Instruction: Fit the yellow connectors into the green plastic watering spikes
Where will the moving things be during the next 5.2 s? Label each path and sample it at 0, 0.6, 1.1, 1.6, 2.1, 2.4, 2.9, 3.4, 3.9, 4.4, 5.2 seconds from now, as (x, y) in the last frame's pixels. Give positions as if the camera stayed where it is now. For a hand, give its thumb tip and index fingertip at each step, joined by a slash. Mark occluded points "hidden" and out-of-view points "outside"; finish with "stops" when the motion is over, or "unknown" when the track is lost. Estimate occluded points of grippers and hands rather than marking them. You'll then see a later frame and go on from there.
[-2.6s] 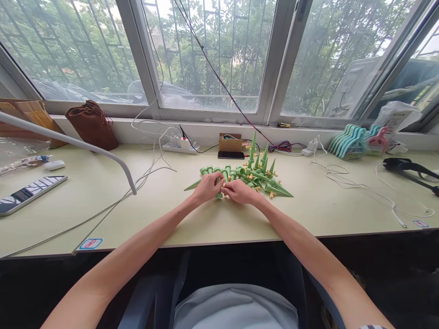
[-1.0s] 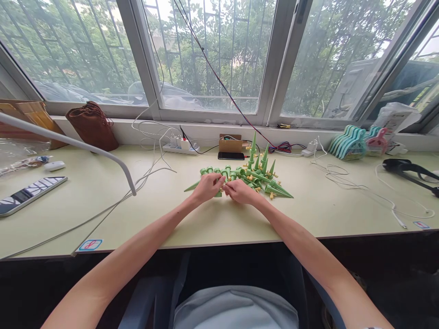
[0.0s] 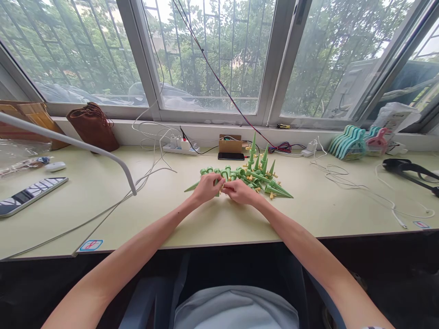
green plastic watering spike: (217, 183) (217, 182) (217, 183) (217, 183) (217, 183) (217, 183) (218, 183) (217, 183) (220, 181) (221, 179) (236, 171)
left hand: (224, 180)/(220, 187) (223, 178)/(219, 186) (224, 178)/(219, 186) (224, 178)/(220, 187) (224, 178)/(220, 187) (224, 177)/(220, 186) (223, 177)/(220, 184) (223, 177)/(220, 184) (225, 179)/(223, 167) (223, 175)/(223, 172) (221, 170)/(221, 176)
right hand: (223, 191)/(230, 195) (222, 190)/(227, 191) (223, 188)/(227, 193) (223, 192)/(228, 192) (223, 191)/(229, 195) (223, 189)/(228, 195) (222, 187)/(228, 192) (224, 187)/(229, 192) (224, 177)/(231, 188) (219, 187)/(226, 191) (230, 174)/(241, 182)

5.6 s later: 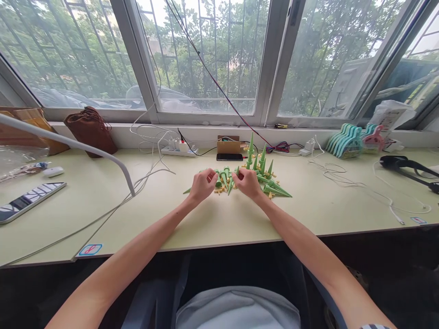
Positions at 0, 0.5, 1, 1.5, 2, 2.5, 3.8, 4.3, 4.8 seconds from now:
green plastic watering spike: (189, 191) (187, 194) (195, 193) (203, 192) (211, 191) (217, 190) (221, 188) (218, 187) (216, 188)
left hand: (217, 175)/(216, 179) (212, 181)/(212, 180) (206, 184)/(206, 178) (209, 182)/(209, 182) (215, 178)/(214, 181) (217, 177)/(216, 182) (224, 174)/(217, 181) (223, 173)/(215, 183) (218, 171)/(213, 182)
right hand: (233, 173)/(242, 181) (235, 178)/(238, 182) (235, 176)/(235, 174) (233, 173)/(232, 175) (221, 190)/(219, 193) (222, 192)/(221, 197) (219, 196)/(219, 196) (220, 195)/(221, 197) (221, 182)/(223, 186)

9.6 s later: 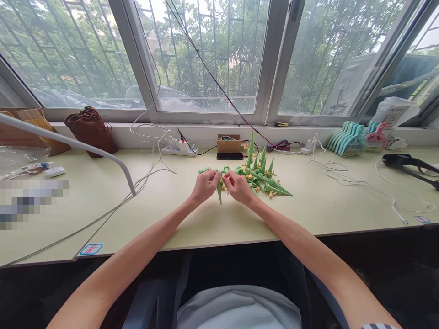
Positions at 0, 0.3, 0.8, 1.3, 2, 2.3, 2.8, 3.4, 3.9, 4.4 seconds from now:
left hand: (220, 173)/(213, 184) (219, 172)/(213, 183) (220, 174)/(212, 184) (220, 173)/(213, 184) (221, 175)/(214, 185) (221, 174)/(214, 184) (222, 173)/(216, 183) (222, 171)/(219, 176) (218, 167)/(216, 178) (219, 166)/(218, 181)

